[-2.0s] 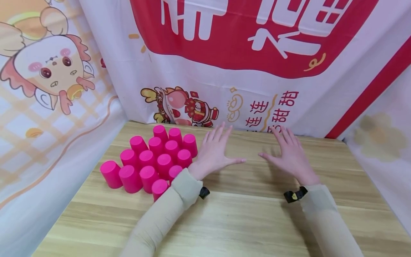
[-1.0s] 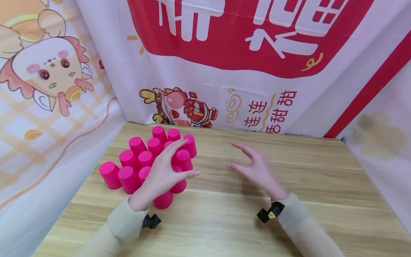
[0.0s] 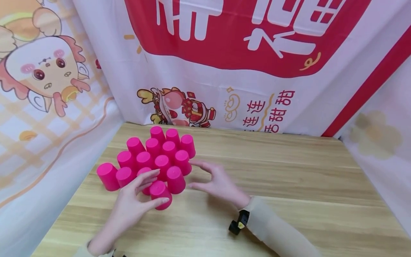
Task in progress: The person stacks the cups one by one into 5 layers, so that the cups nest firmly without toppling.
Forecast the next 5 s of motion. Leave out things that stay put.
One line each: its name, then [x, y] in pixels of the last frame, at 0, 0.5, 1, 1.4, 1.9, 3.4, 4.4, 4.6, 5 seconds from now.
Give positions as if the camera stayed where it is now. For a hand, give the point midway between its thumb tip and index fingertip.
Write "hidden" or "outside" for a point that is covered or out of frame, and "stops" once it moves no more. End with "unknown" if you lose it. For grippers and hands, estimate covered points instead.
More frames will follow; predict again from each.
pink plastic cup: [176, 180] [176, 179] [182, 178] [210, 169] [251, 155] [275, 153] stops
pink plastic cup: [161, 195] [162, 194] [164, 194] [164, 194] [164, 194] [206, 189] [245, 161] [252, 155] [257, 148]
left hand: [161, 182] [160, 188] [160, 189] [160, 189] [160, 190] [204, 185] [245, 155] [251, 148] [257, 142]
right hand: [185, 173] [173, 173] [175, 174] [204, 163] [248, 148] [273, 147] stops

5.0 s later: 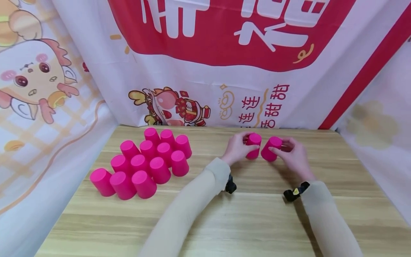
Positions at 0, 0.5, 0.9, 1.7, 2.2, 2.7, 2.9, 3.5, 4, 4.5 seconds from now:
pink plastic cup: [160, 171] [160, 171] [160, 171] [160, 171] [160, 171] [159, 171] [162, 174] [164, 174] [166, 176] [166, 176]
left hand: [253, 139] [257, 140] [253, 132] [191, 135] [164, 152] [158, 159] [161, 162] [163, 166] stops
right hand: [270, 143] [270, 143] [270, 143] [270, 143] [273, 139] [254, 130] [233, 137] [183, 155] [174, 155] [178, 157]

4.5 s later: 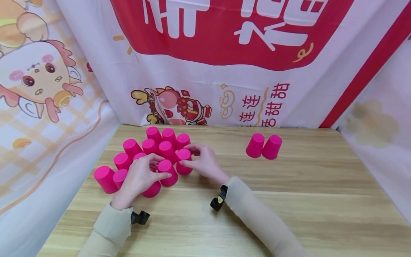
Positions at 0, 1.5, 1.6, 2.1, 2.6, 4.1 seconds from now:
pink plastic cup: [184, 161] [237, 140] [237, 141] [240, 143] [243, 145] [244, 144]
pink plastic cup: [168, 173] [186, 162] [189, 162] [202, 157] [213, 154] [228, 145]
left hand: [164, 166] [181, 156] [184, 156] [198, 151] [210, 147] [227, 138]
right hand: [179, 155] [235, 134] [236, 135] [238, 137] [240, 139] [243, 134]

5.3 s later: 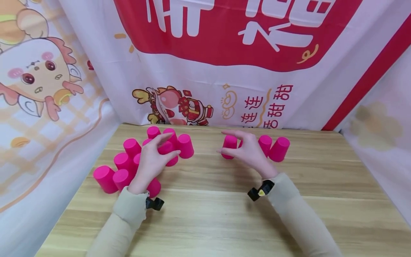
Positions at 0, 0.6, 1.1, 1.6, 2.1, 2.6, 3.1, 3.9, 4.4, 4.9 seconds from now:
pink plastic cup: [186, 146] [186, 146] [186, 146] [185, 147] [191, 147] [207, 140] [214, 146] stops
pink plastic cup: [169, 153] [169, 154] [173, 157] [173, 157] [173, 157] [173, 157] [173, 157] [176, 156] [187, 138] [202, 130]
left hand: [173, 142] [167, 143] [168, 146] [170, 148] [170, 148] [170, 148] [170, 148] [173, 148] [185, 131] [198, 124]
right hand: [217, 140] [192, 146] [180, 139] [180, 140] [185, 139] [202, 132] [209, 138] [211, 139] [221, 135] [230, 146]

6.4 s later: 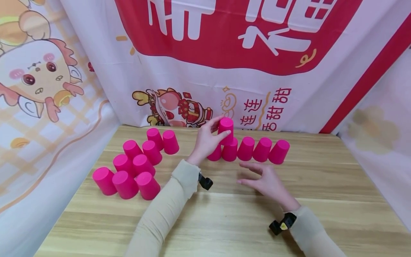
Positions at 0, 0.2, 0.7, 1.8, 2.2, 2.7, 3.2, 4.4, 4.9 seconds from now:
pink plastic cup: [148, 186] [148, 186] [148, 186] [148, 186] [148, 186] [148, 186] [169, 181] [280, 138] [282, 134]
pink plastic cup: [125, 184] [125, 184] [125, 184] [125, 184] [125, 184] [130, 186] [137, 185] [144, 185] [174, 178]
left hand: [224, 122] [222, 123] [204, 128] [159, 158] [136, 164] [125, 174] [132, 177] [142, 179] [172, 174]
right hand: [235, 171] [234, 172] [226, 172] [194, 176] [177, 179] [152, 180] [158, 175] [279, 131] [281, 128]

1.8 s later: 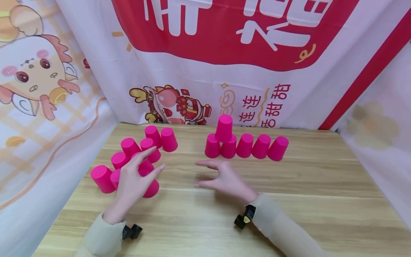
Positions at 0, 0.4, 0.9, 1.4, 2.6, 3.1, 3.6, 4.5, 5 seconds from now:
pink plastic cup: [150, 187] [150, 187] [150, 187] [164, 179] [279, 135] [281, 131] stops
pink plastic cup: [116, 178] [116, 178] [126, 185] [133, 183] [141, 183] [171, 176] [217, 157] [248, 108] [244, 123]
left hand: [157, 156] [134, 162] [123, 172] [130, 176] [140, 177] [170, 171] [216, 154] [247, 101] [244, 116]
right hand: [192, 174] [176, 176] [151, 178] [157, 173] [278, 128] [280, 124] [278, 123] stops

